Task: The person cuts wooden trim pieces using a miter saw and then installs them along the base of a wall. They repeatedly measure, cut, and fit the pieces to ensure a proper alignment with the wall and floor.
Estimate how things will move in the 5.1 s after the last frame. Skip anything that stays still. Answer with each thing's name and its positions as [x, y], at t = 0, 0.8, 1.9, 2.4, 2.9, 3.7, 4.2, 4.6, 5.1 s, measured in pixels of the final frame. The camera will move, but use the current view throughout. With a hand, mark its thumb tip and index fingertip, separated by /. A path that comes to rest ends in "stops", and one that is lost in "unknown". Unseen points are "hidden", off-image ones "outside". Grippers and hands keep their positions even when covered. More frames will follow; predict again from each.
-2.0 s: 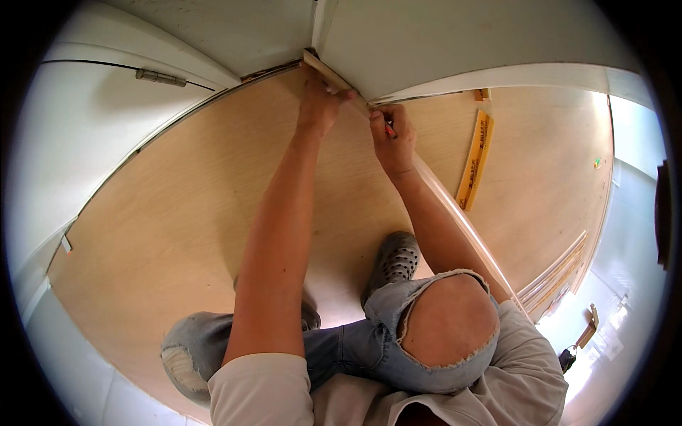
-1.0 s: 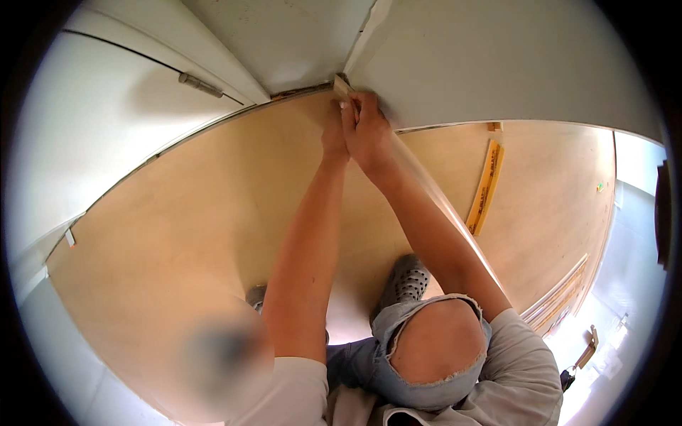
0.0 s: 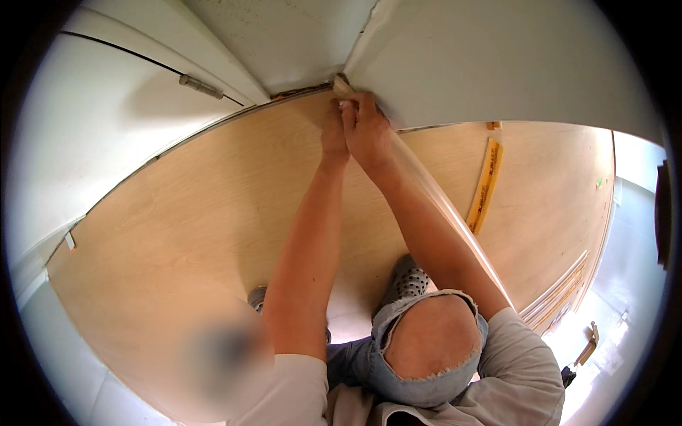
long wooden trim strip with yellow backing: [448, 208] [497, 273] [570, 353] [568, 346] [637, 265] [644, 205] [639, 167] [647, 134] hidden
left hand: [356, 106]/[349, 108] [325, 117]/[321, 104] unknown
right hand: [346, 104]/[353, 98] [462, 239]/[469, 237] [575, 360]/[576, 348] [548, 318]/[545, 318] [645, 258]/[640, 258] [638, 247]/[636, 244] [625, 225]/[622, 228] [630, 206]/[630, 208] [639, 153]/[640, 155]

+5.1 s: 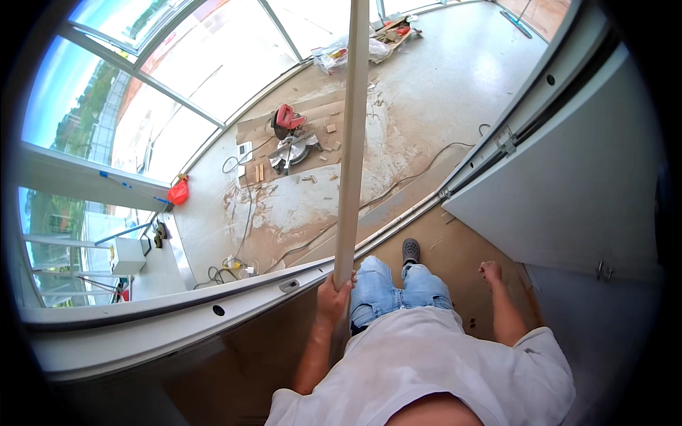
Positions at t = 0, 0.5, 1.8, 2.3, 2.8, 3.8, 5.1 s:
long wooden trim strip with yellow backing: [346, 229] [277, 145] [242, 132] [258, 158] [283, 186] [278, 182] [272, 165]
left hand: [349, 280]/[350, 272] [299, 153]/[299, 149] [220, 116]/[215, 114] [208, 175]/[208, 170] [254, 190]/[252, 188] [245, 189]/[245, 186] [268, 161]/[267, 157]
right hand: [482, 262]/[481, 268] [456, 219]/[456, 225] [342, 88]/[342, 94] [304, 87]/[306, 96] [306, 153]/[309, 162] [293, 163]/[303, 164] [287, 177]/[290, 177]

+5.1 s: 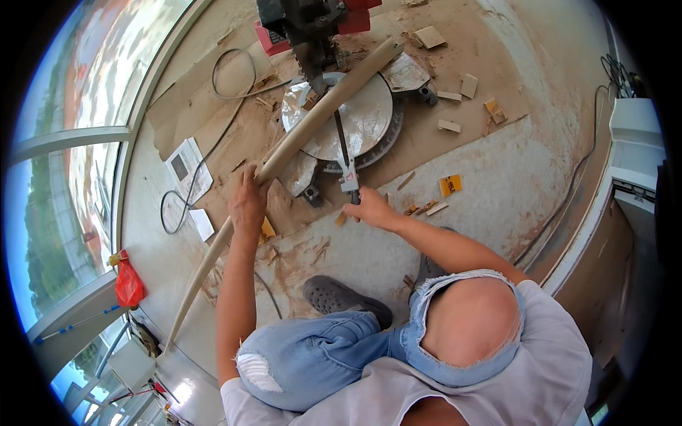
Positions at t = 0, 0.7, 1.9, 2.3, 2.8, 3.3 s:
long wooden trim strip with yellow backing: [266, 173] [269, 169] [291, 163] [301, 173] [278, 192] [278, 192]
thin wood scrap: [311, 100] [311, 100] [311, 100] [315, 95] [252, 119] [222, 146]
left hand: [264, 182]/[254, 171] [269, 177]/[259, 170] [304, 125]/[294, 118] [317, 104]/[308, 93] [258, 124]/[250, 115] [321, 101]/[312, 99]
right hand: [344, 209]/[349, 203] [398, 187]/[402, 184] [385, 73]/[380, 62] [396, 86]/[397, 81] [417, 102]/[416, 96] [404, 96]/[402, 92]

